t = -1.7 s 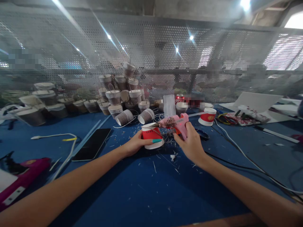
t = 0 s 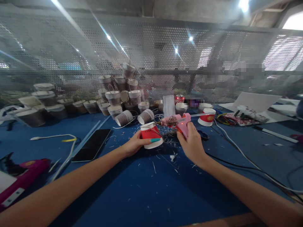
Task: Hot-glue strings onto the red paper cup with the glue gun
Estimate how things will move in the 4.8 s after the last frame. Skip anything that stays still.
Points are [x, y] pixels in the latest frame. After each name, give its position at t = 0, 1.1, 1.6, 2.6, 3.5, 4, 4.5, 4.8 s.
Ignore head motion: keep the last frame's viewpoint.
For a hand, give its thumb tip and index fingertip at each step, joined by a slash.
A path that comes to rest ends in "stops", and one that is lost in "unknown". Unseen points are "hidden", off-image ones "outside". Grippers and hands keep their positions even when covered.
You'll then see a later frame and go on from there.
red paper cup: [151, 136] [152, 137] [154, 137] [158, 140] [161, 142] [162, 145] [164, 148] [163, 148]
pink hot glue gun: [178, 122] [199, 126] [201, 130] stops
brown twine string: [160, 136] [160, 136] [160, 136] [171, 137] [174, 130] [173, 131] [172, 131] [170, 131]
left hand: [153, 141]/[155, 131] [153, 142]/[157, 132] [155, 144]/[155, 132] [163, 142]/[161, 132] [163, 148]/[163, 136] [165, 152]/[166, 138] [166, 154]/[168, 140] [167, 157]/[170, 144]
right hand: [179, 131]/[183, 131] [194, 128]/[204, 126] [173, 133]/[176, 127] [173, 139]/[172, 141] [175, 128]/[178, 138] [174, 129]/[177, 139] [174, 131]/[176, 140] [172, 132]/[175, 141]

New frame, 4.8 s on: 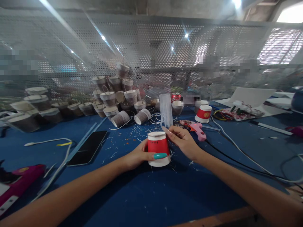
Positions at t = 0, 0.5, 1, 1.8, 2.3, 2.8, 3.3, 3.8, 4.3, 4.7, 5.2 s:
red paper cup: [158, 148] [159, 150] [158, 149] [157, 147] [148, 135] stops
pink hot glue gun: [196, 128] [196, 128] [196, 128] [196, 128] [193, 125] [194, 124] [178, 119] [175, 122] stops
brown twine string: [164, 131] [164, 131] [164, 132] [168, 132] [158, 135] stops
left hand: [161, 157]/[165, 144] [162, 158]/[165, 141] [160, 155]/[165, 140] [159, 153]/[163, 138] [151, 138]/[151, 128] [149, 136]/[149, 128] stops
right hand: [166, 131]/[170, 140] [166, 132]/[170, 141] [165, 134]/[170, 143] [170, 130]/[171, 139] [179, 129]/[186, 124] [188, 124]/[191, 126] [172, 128]/[183, 126] [171, 130]/[181, 126] [173, 130]/[180, 126] [174, 129]/[181, 127] [176, 129]/[183, 127]

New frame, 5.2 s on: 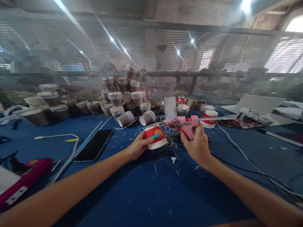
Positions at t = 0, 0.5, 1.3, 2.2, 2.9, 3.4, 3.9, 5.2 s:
red paper cup: [155, 137] [156, 137] [155, 136] [158, 140] [159, 142] [160, 144] stops
pink hot glue gun: [185, 125] [185, 124] [197, 129] [200, 131] stops
brown twine string: [166, 136] [166, 136] [166, 136] [170, 143] [174, 131] [174, 131] [173, 132] [171, 132]
left hand: [156, 139]/[157, 129] [155, 139]/[156, 130] [160, 147]/[156, 128] [160, 146]/[161, 133] [160, 146]/[161, 134] [159, 148]/[163, 136] [159, 150]/[164, 137] [159, 149]/[165, 139]
right hand: [183, 132]/[190, 131] [183, 132]/[191, 130] [189, 129]/[197, 123] [174, 142]/[177, 151] [178, 130]/[182, 142] [177, 131]/[179, 140] [173, 130]/[178, 142] [174, 132]/[178, 143]

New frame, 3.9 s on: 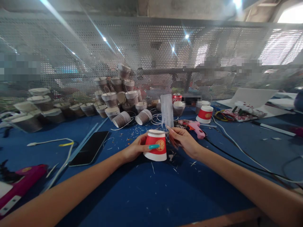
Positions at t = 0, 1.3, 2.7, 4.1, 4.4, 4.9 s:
red paper cup: [156, 145] [155, 145] [146, 135] [151, 136] stops
pink hot glue gun: [195, 127] [195, 127] [194, 121] [176, 122] stops
brown twine string: [168, 131] [167, 130] [153, 140] stops
left hand: [154, 149]/[160, 136] [154, 149]/[160, 138] [150, 140]/[152, 131] [150, 140]/[156, 131] stops
right hand: [167, 129]/[173, 140] [168, 130]/[173, 140] [194, 126]/[198, 126] [173, 132]/[179, 131] stops

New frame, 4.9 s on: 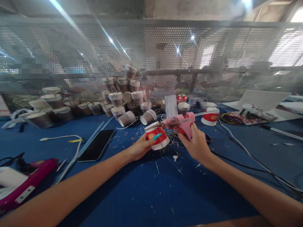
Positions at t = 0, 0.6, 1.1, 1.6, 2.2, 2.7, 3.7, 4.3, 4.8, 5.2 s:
red paper cup: [157, 136] [156, 136] [156, 136] [156, 136] [156, 136] [157, 136] [159, 139] [161, 139] [163, 143] [164, 145]
pink hot glue gun: [182, 122] [183, 121] [184, 121] [184, 121] [184, 121] [184, 120] [207, 130] stops
brown twine string: [161, 139] [161, 139] [161, 139] [161, 139] [161, 139] [161, 139] [168, 142] [174, 134] [176, 130] [175, 131]
left hand: [157, 139]/[162, 131] [156, 139]/[160, 132] [155, 139]/[161, 131] [155, 139]/[160, 131] [155, 139]/[161, 132] [155, 140]/[162, 133] [165, 149]/[161, 131] [164, 150]/[162, 132] [163, 154]/[166, 137] [163, 155]/[167, 138]
right hand: [180, 132]/[184, 131] [181, 131]/[186, 132] [181, 131]/[186, 130] [182, 131]/[188, 131] [182, 130]/[188, 131] [183, 128]/[188, 127] [169, 141]/[170, 138] [184, 129]/[182, 142] [180, 127]/[183, 136] [177, 129]/[180, 137]

